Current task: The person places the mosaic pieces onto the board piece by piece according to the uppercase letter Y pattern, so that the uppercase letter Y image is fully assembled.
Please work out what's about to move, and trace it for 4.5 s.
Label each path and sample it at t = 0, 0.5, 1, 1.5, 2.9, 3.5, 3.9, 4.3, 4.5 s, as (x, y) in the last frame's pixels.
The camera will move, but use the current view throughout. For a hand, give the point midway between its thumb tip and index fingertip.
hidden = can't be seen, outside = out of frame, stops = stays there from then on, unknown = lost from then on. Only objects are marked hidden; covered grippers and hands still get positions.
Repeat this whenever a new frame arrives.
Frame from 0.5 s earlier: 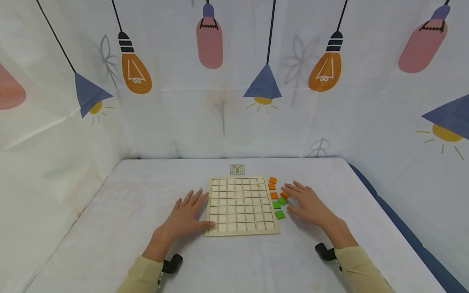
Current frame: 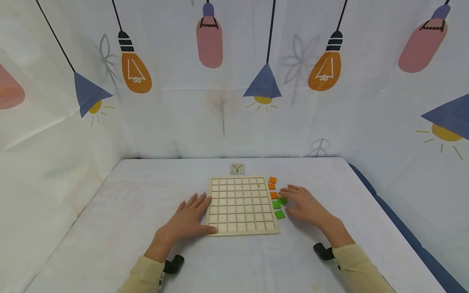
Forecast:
green square mosaic tile: (283, 201) (283, 201) (283, 202) (283, 202) (277, 202) (271, 203) (265, 205) (259, 206) (256, 207)
right hand: (285, 203) (284, 206) (285, 207) (285, 208) (278, 207) (271, 208) (266, 209) (260, 209) (256, 211)

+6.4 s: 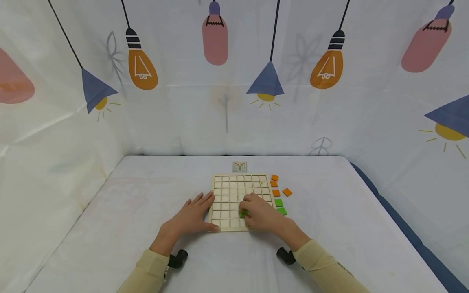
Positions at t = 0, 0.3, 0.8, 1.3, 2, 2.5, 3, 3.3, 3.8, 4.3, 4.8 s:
right hand: (245, 219) (245, 219) (245, 219) (248, 218) (259, 213) (270, 210) (276, 206) (278, 206) stops

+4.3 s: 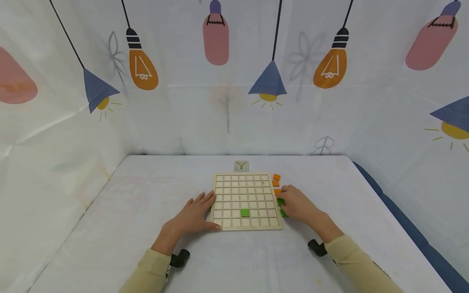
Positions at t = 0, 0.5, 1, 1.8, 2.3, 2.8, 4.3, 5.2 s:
green square mosaic tile: (281, 202) (281, 202) (279, 200) (268, 200) (262, 199) (257, 200) (245, 204) (245, 204)
right hand: (282, 205) (282, 206) (278, 203) (268, 204) (263, 203) (257, 204) (245, 207) (244, 208)

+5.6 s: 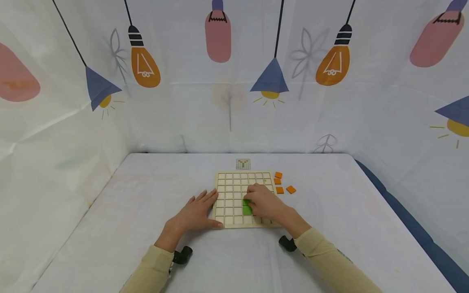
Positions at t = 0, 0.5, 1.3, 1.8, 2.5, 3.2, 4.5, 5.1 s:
right hand: (248, 205) (252, 207) (264, 206) (273, 208) (281, 206) (286, 213) stops

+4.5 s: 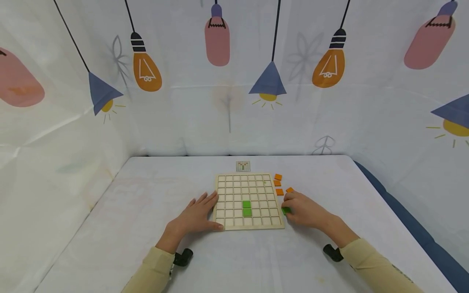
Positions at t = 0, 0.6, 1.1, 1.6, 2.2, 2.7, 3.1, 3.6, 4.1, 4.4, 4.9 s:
green square mosaic tile: (286, 210) (286, 209) (284, 206) (280, 204) (272, 199) (268, 197) (264, 196) (260, 196) (255, 194) (251, 194) (248, 194)
right hand: (287, 215) (287, 215) (284, 211) (281, 207) (272, 203) (267, 201) (263, 200) (259, 199) (255, 199) (250, 198) (247, 198)

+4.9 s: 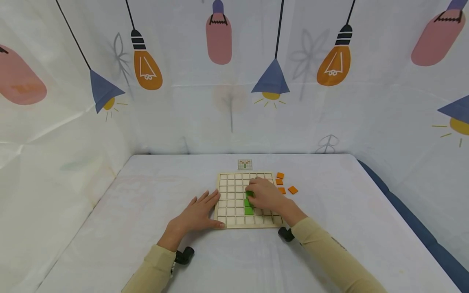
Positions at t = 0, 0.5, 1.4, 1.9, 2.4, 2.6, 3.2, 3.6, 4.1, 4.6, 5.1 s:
right hand: (249, 197) (247, 197) (248, 197) (252, 198) (257, 199) (260, 199) (275, 195) (280, 195) (283, 194) stops

